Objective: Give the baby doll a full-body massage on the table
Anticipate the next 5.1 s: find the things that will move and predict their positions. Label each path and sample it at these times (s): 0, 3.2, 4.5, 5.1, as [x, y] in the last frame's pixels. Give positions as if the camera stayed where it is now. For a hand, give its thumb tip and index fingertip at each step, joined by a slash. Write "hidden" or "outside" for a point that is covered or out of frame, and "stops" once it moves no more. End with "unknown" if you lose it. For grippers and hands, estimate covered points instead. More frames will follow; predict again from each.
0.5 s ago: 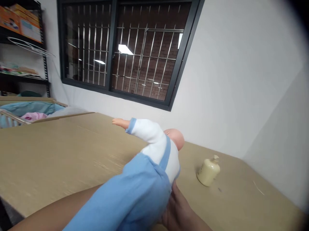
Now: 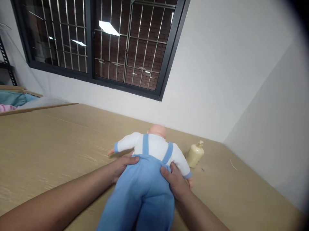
baby doll in blue overalls: [150, 170] [151, 169] [152, 176] [152, 177]
left hand: [138, 158]/[148, 150] [155, 162]/[153, 163] [153, 159]/[156, 153] [154, 159]/[156, 148]
right hand: [163, 167]/[160, 159] [155, 161]/[156, 163] [158, 160]/[157, 153] [158, 160]/[159, 149]

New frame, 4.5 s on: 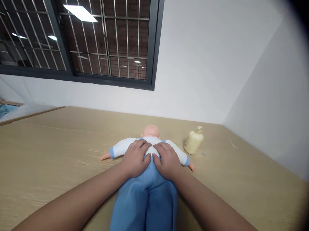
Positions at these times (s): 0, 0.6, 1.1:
left hand: [149, 153]/[152, 145] [150, 153]/[151, 141] [150, 152]/[146, 138]
right hand: [154, 153]/[153, 146] [155, 153]/[154, 141] [155, 151]/[157, 139]

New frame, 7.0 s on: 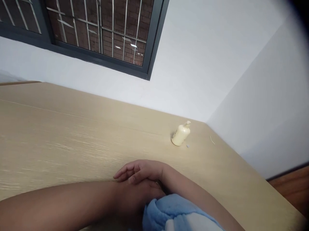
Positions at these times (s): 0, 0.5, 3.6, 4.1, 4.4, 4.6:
baby doll in blue overalls: [176, 215] [177, 213] [145, 200] [152, 163] [144, 150] [143, 148]
right hand: [129, 187]/[116, 179] [129, 186]/[116, 179] [129, 179]/[117, 173] unknown

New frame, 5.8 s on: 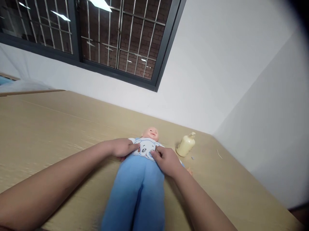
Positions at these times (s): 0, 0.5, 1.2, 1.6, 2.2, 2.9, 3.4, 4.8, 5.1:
left hand: [142, 148]/[132, 156] [142, 130]/[139, 135] [154, 133]/[151, 130] [152, 133]/[151, 129] [155, 134]/[153, 131] [151, 132]/[152, 130] [154, 132]/[152, 131] stops
right hand: [152, 152]/[160, 159] [164, 136]/[165, 136] [154, 133]/[155, 130] [156, 134]/[156, 130] [155, 133]/[157, 130] [156, 136]/[157, 130] [156, 133]/[156, 130] stops

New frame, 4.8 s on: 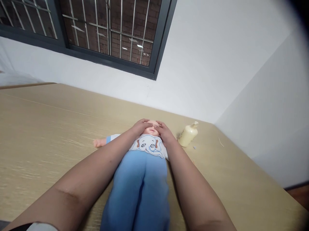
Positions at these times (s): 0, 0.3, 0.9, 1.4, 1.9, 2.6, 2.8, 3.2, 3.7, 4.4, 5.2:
left hand: [154, 125]/[151, 123] [154, 125]/[152, 123] [153, 126]/[152, 123] [151, 124]/[152, 124] [153, 124]/[151, 124] [152, 133]/[150, 120] [153, 131]/[150, 121] [150, 125]/[148, 121] [151, 131]/[149, 120] stops
right hand: [155, 126]/[156, 122] [155, 125]/[156, 122] [153, 127]/[156, 122] [156, 128]/[156, 122] [154, 125]/[155, 122] [151, 133]/[158, 120] [152, 131]/[158, 120] [157, 128]/[157, 120] [153, 132]/[157, 120] stops

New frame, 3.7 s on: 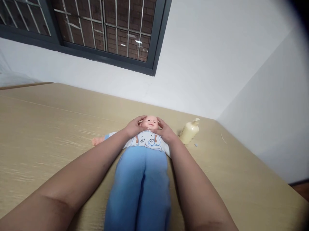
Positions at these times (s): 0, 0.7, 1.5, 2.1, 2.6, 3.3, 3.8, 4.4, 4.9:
left hand: [150, 129]/[148, 117] [150, 130]/[148, 117] [150, 130]/[148, 117] [148, 127]/[150, 117] [150, 130]/[148, 117] [150, 130]/[148, 116] [149, 128]/[149, 117] [150, 130]/[148, 117] [146, 123]/[147, 118]

